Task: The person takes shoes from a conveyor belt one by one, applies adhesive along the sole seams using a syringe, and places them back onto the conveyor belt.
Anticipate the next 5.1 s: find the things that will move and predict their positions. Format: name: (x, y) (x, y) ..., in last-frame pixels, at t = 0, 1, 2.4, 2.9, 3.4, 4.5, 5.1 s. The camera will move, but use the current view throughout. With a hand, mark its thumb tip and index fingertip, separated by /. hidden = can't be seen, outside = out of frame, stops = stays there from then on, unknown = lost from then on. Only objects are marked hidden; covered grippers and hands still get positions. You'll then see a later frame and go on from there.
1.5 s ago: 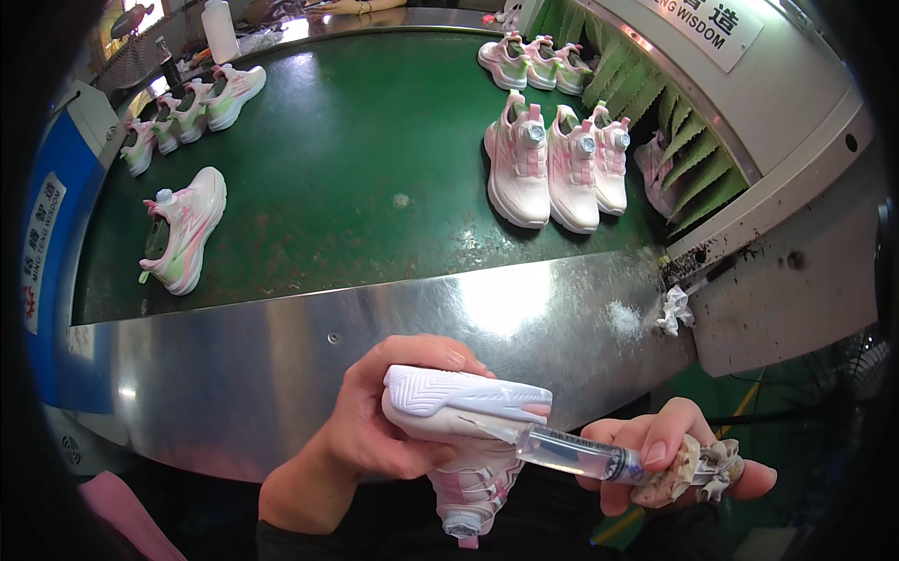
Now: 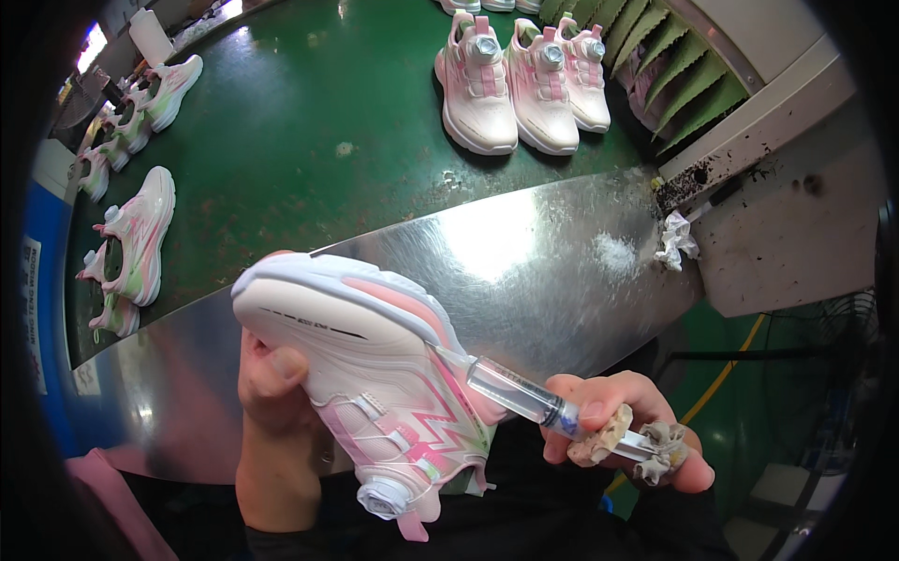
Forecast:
clear adhesive syringe: (555, 411) (560, 451) (525, 434) (524, 453) (551, 505) (632, 501) (600, 487)
pink and white sneaker: (372, 386) (364, 365) (308, 393) (369, 418) (408, 425) (484, 403) (496, 374)
left hand: (295, 365)/(336, 261) (246, 278)/(290, 259) (249, 453)/(222, 397) (328, 518)/(319, 461) (409, 535)/(417, 470) (545, 444)/(543, 367) (547, 425)/(569, 383)
right hand: (720, 484)/(578, 416) (684, 501)/(582, 458) (591, 526)/(524, 436) (594, 548)/(524, 463) outside/(564, 513) outside/(643, 536) (570, 558)/(587, 518)

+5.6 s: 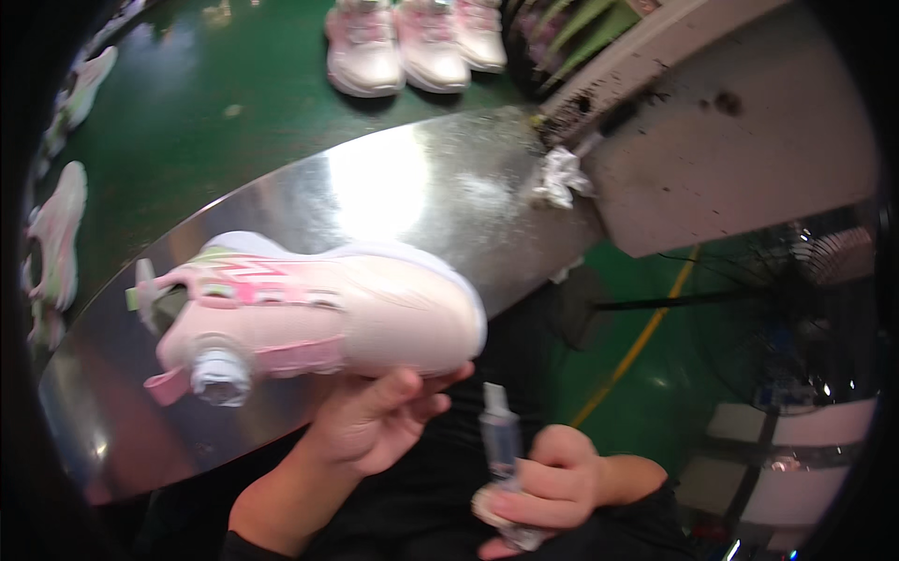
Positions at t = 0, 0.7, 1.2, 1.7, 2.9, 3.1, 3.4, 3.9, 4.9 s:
clear adhesive syringe: (501, 452) (482, 242) (479, 243) (468, 250) (534, 297) (526, 317) (456, 461) (308, 513) (342, 478)
pink and white sneaker: (316, 316) (277, 154) (320, 44) stops
pink and white sneaker: (59, 236) (59, 236) (59, 236) (71, 217) (207, 324) (188, 355) (193, 419) (181, 449) (174, 412)
left hand: (409, 377)/(434, 332) (253, 257)/(273, 216) (65, 295)/(57, 293) (72, 238)/(53, 222) (164, 220)/(171, 190) (154, 302)/(167, 211) (177, 409)/(153, 270) (203, 466)/(149, 329) (147, 403)/(142, 280)
right hand: (489, 543)/(500, 504) (439, 331)/(478, 245) (448, 343)/(481, 248) (430, 341)/(471, 249) (564, 388)/(549, 269) (617, 472)/(544, 289) (755, 549)/(520, 504) outside outside/(393, 515)

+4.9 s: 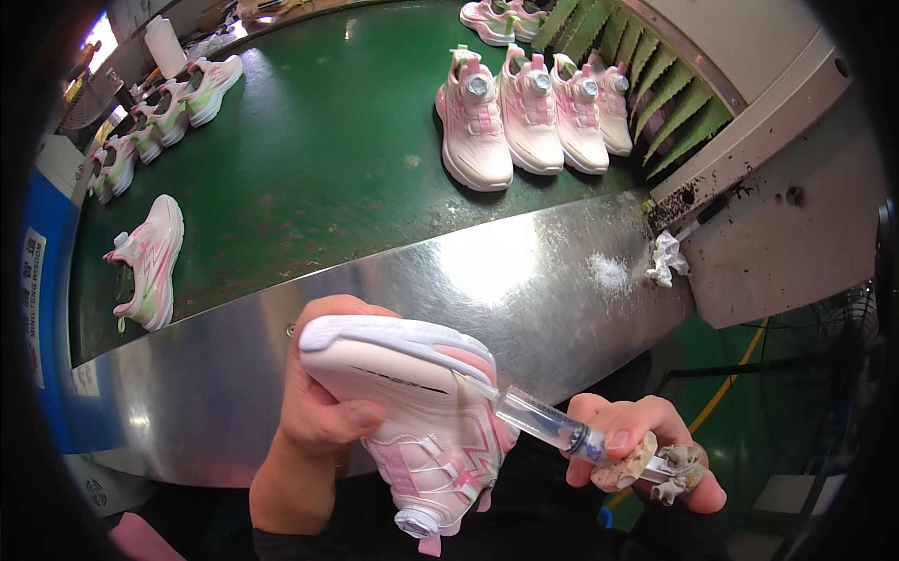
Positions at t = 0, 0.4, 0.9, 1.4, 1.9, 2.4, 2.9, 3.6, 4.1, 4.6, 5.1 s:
clear adhesive syringe: (576, 439) (559, 427) (556, 463) (559, 476) (554, 458) (535, 447) (525, 465) (578, 514) (638, 514) (624, 498) (600, 493)
pink and white sneaker: (419, 414) (410, 387) (397, 378) (378, 391) (375, 394) (355, 408) (374, 441) (436, 433) (479, 423) (487, 412) (498, 383)
left hand: (379, 408)/(363, 307) (350, 366)/(381, 282) (298, 319)/(338, 285) (285, 288)/(334, 268) (297, 294)/(339, 288) (285, 436)/(267, 397) (318, 520)/(325, 483) (457, 528)/(474, 464) (531, 485)/(538, 414) (549, 451)/(549, 382) (552, 436)/(567, 390)
right hand: (725, 496)/(621, 443) (692, 497)/(590, 439) (671, 523)/(576, 477) (663, 528)/(582, 483) (638, 529)/(573, 468) (603, 531)/(547, 461) (584, 551)/(536, 478) outside/(599, 527) outside/(660, 535) outside/(628, 533) (577, 559)/(588, 518)

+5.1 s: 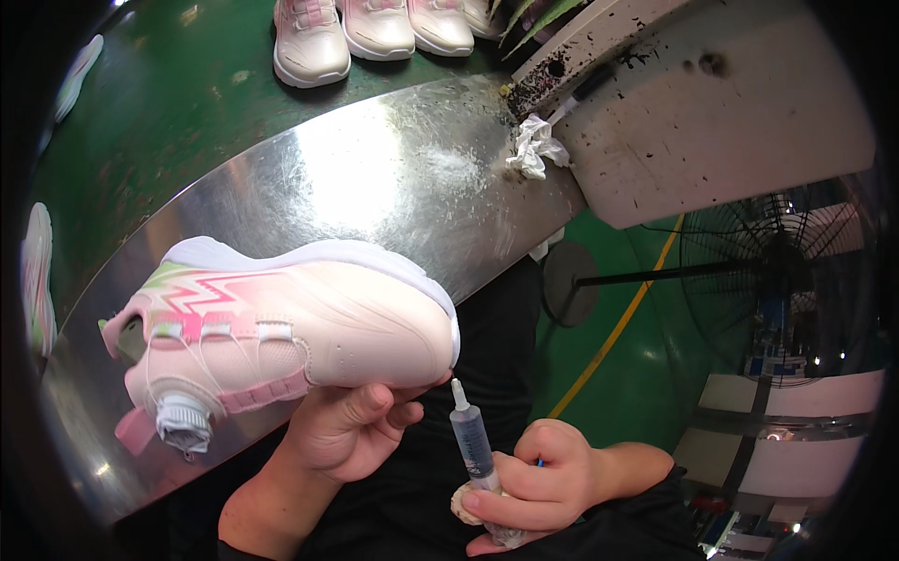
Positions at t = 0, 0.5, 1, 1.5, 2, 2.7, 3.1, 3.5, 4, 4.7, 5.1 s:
clear adhesive syringe: (478, 456) (465, 444) (500, 346) (455, 322) (481, 241) (470, 275) (472, 302) (507, 291) (312, 536) (231, 547) outside
pink and white sneaker: (288, 330) (283, 320) (221, 412) (245, 42) stops
pink and white sneaker: (38, 280) (38, 280) (38, 280) (38, 280) (38, 280) (88, 330) (124, 361) (153, 333) (190, 428) (199, 464) (193, 467)
left hand: (375, 392)/(390, 325) (364, 381)/(398, 331) (272, 534)/(279, 446) (181, 211)/(205, 194) unknown
right hand: (475, 540)/(463, 496) (465, 522)/(456, 490) (469, 459)/(494, 382) (448, 432)/(449, 348) (478, 327)/(466, 253) (473, 356)/(458, 275) (476, 401)/(465, 300) (569, 444)/(516, 277) unknown

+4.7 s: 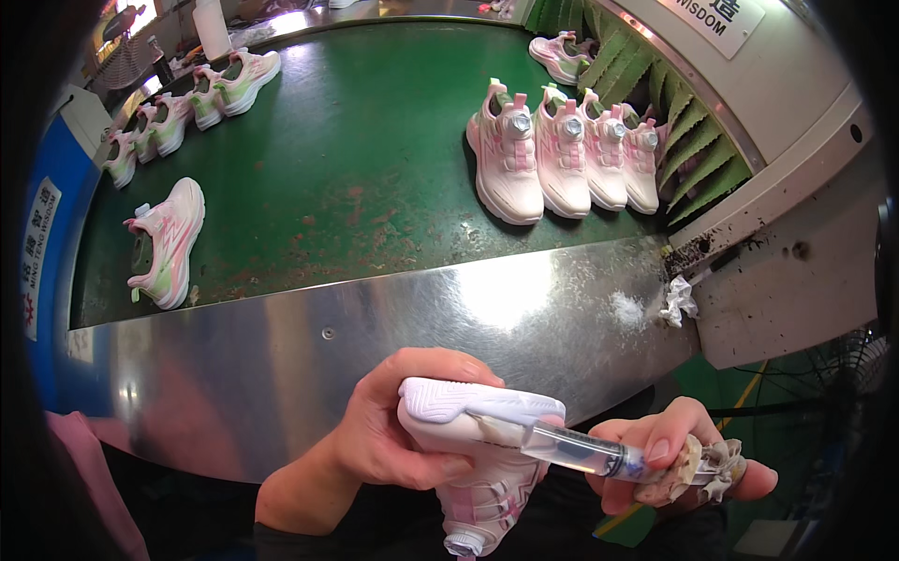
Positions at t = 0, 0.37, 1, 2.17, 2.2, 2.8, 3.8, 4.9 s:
clear adhesive syringe: (607, 457) (613, 466) (602, 463) (582, 460) (583, 459) (581, 489) (569, 484) (534, 492)
pink and white sneaker: (480, 452) (476, 453) (467, 454) (460, 404) (458, 399) (436, 400) (412, 421) (402, 459)
left hand: (466, 471)/(468, 372) (462, 473)/(461, 370) (455, 474)/(457, 373) (393, 357)/(429, 307) (392, 351)/(426, 303) (344, 301)/(377, 305) (312, 329)/(354, 326) (352, 548)/(352, 494)
right hand: (769, 470)/(661, 452) (770, 485)/(666, 467) (764, 486)/(657, 464) (689, 516)/(604, 467) (687, 517)/(603, 467) (676, 533)/(602, 498) (648, 541)/(587, 494) outside/(544, 502)

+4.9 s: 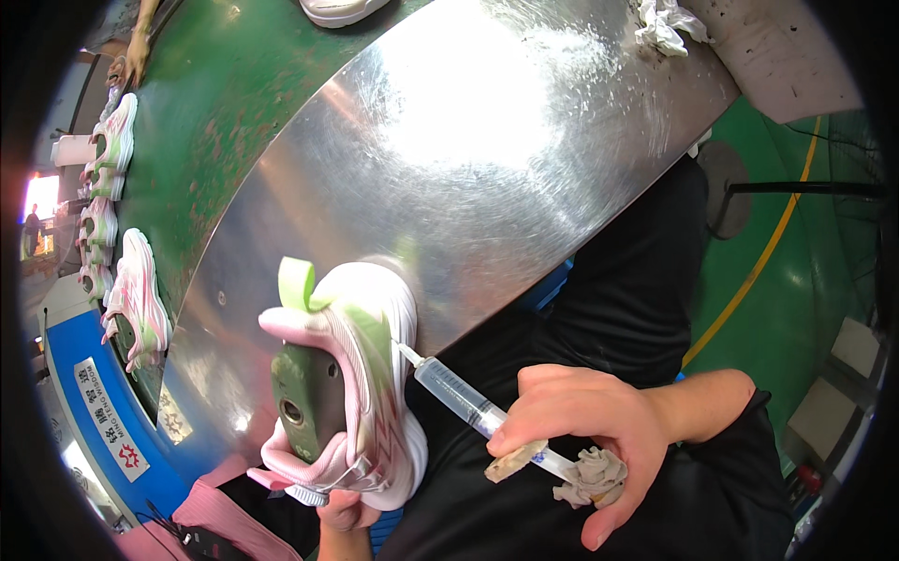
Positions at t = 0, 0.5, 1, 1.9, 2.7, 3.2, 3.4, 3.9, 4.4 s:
clear adhesive syringe: (485, 415) (548, 486) (679, 497) (644, 455) (631, 432) (627, 423) (698, 421) (580, 99) (582, 97)
pink and white sneaker: (348, 381) (358, 366) (396, 363) (402, 310) (404, 281) (398, 270) (386, 276) (324, 350) (278, 3)
left hand: (353, 493)/(350, 426) (430, 481)/(446, 391) (517, 436)/(525, 315) (508, 367)/(521, 245) (512, 361)/(545, 277) (512, 346)/(545, 269) (516, 365)/(553, 291) (363, 478)/(362, 366) (181, 286)/(179, 273)
right hand: (588, 550)/(490, 442) outside/(559, 533) unknown

